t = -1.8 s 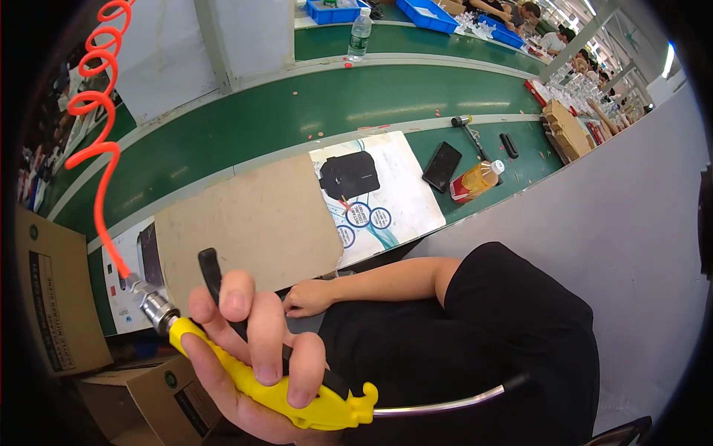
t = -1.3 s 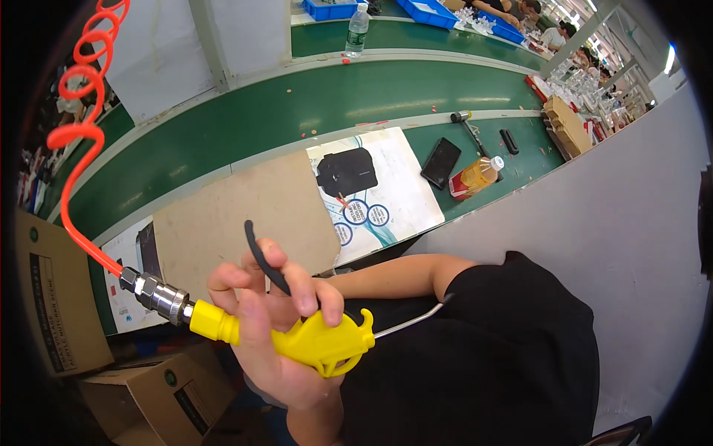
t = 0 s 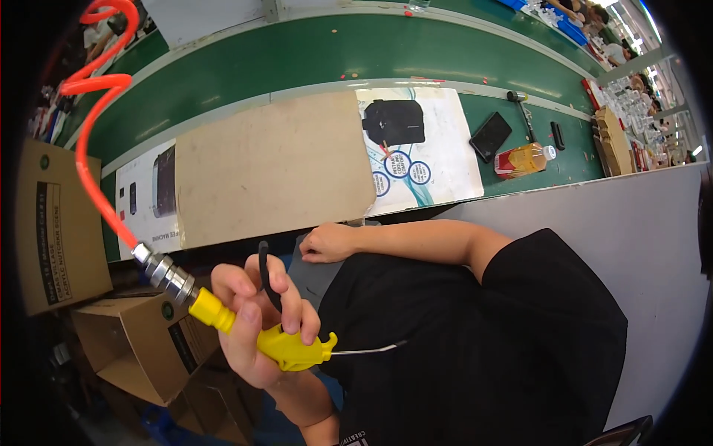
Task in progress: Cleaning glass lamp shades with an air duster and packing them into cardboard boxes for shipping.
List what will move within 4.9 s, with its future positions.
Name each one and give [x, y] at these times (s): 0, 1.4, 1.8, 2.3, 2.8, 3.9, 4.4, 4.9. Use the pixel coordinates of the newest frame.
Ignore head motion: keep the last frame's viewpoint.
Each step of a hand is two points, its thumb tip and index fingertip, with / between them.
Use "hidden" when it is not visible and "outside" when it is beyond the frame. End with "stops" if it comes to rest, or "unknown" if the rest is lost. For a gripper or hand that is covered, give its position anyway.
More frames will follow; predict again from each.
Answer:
yellow air blow gun with coiled orange hose: [276, 346] [253, 290] [281, 275] [306, 270] [303, 311] [294, 366] [308, 383] [293, 269]
left hand: [249, 297]/[244, 277] [254, 268]/[248, 261] [285, 255]/[264, 247] [265, 292]/[247, 287] [283, 289]/[283, 286] stops
right hand: [307, 261]/[309, 257] [308, 230]/[300, 233] [294, 263]/[271, 232] [275, 248]/[263, 248] [262, 287]/[267, 287] [251, 343]/[262, 345] [242, 306]/[259, 333] [247, 250]/[254, 253]

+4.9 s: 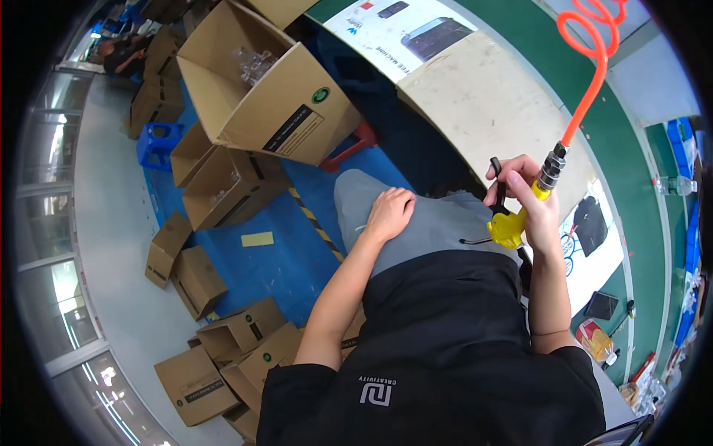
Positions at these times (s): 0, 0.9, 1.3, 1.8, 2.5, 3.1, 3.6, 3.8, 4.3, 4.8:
yellow air blow gun with coiled orange hose: [515, 223] [604, 212] [567, 252] [552, 236] [594, 212] [580, 203] [559, 239] [548, 248] [546, 247] [539, 239]
left hand: [414, 203]/[412, 202] [359, 182]/[360, 179] [356, 181]/[357, 178] [355, 181]/[357, 178] [351, 177]/[355, 175] [346, 177]/[350, 175] [344, 176]/[348, 174] stops
right hand: [511, 172]/[503, 178] [623, 178]/[614, 178] [599, 205]/[577, 213] [569, 190]/[556, 197] [617, 176]/[605, 180] [586, 159]/[579, 167] [541, 194]/[539, 208] [530, 208]/[528, 217] [531, 208]/[529, 217] [528, 202]/[526, 211]

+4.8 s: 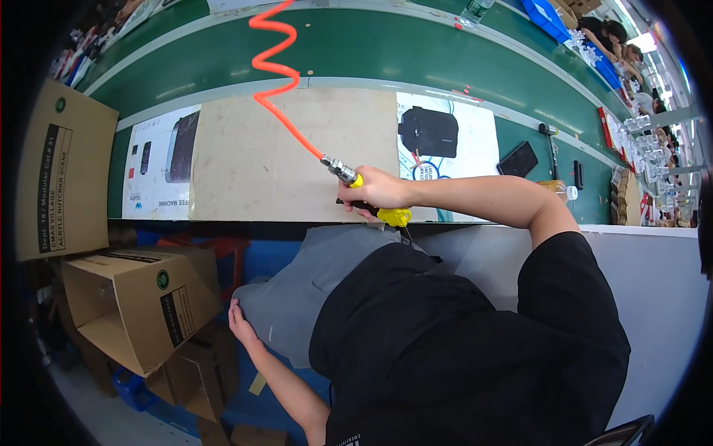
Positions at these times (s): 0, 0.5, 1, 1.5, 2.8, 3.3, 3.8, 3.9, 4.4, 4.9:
yellow air blow gun with coiled orange hose: [385, 210] [377, 196] [381, 205] [384, 210] stops
right hand: [343, 199]/[351, 204] [336, 177]/[343, 183] [349, 197]/[356, 204] [357, 203]/[363, 209] [361, 203]/[367, 207] [358, 202]/[363, 208] [357, 202]/[361, 206] [358, 203]/[362, 206] [356, 205]/[361, 208] [359, 205]/[367, 210]

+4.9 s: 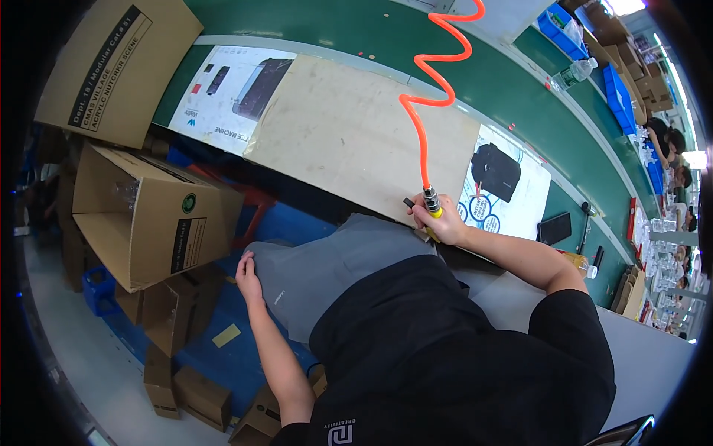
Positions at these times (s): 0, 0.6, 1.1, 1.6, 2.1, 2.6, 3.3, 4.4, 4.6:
yellow air blow gun with coiled orange hose: [433, 223] [434, 222] [439, 209] [420, 198] [377, 214] [357, 204] [341, 228] [316, 245] [317, 245]
right hand: [415, 209]/[420, 217] [414, 207]/[415, 212] [410, 184]/[415, 194] [402, 162]/[399, 170] [354, 187]/[353, 198] [337, 190]/[341, 199] [326, 193]/[326, 205] [292, 214]/[294, 225] [294, 213]/[295, 223]

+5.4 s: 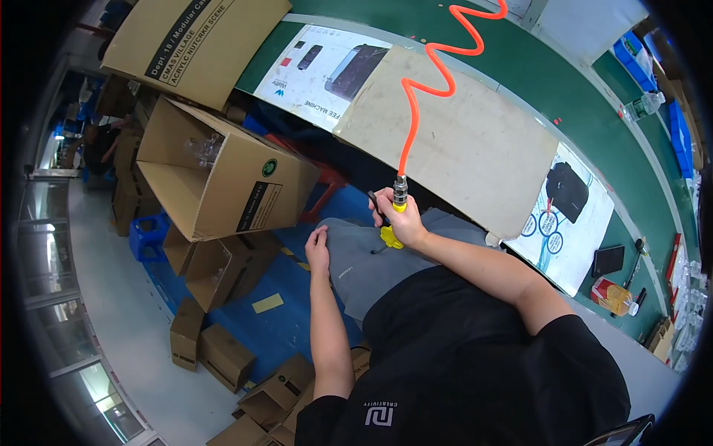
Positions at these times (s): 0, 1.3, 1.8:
yellow air blow gun with coiled orange hose: [393, 230] [364, 191] hidden
left hand: [323, 230]/[327, 227] [318, 231]/[320, 227] [334, 263]/[336, 260]
right hand: [378, 196]/[376, 207] [331, 154]/[331, 154] unknown

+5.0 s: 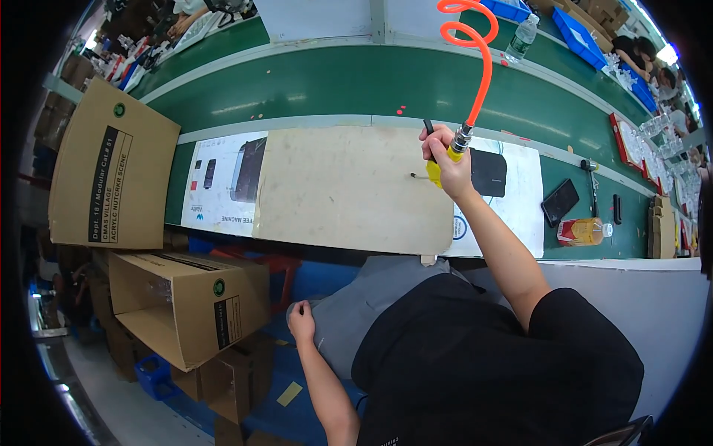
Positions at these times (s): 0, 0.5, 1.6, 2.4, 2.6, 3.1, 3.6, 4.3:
right hand: [431, 141]/[429, 150] [429, 141]/[426, 149] [423, 145]/[422, 153] [426, 143]/[424, 151] [423, 143]/[423, 148] [417, 147]/[419, 151] stops

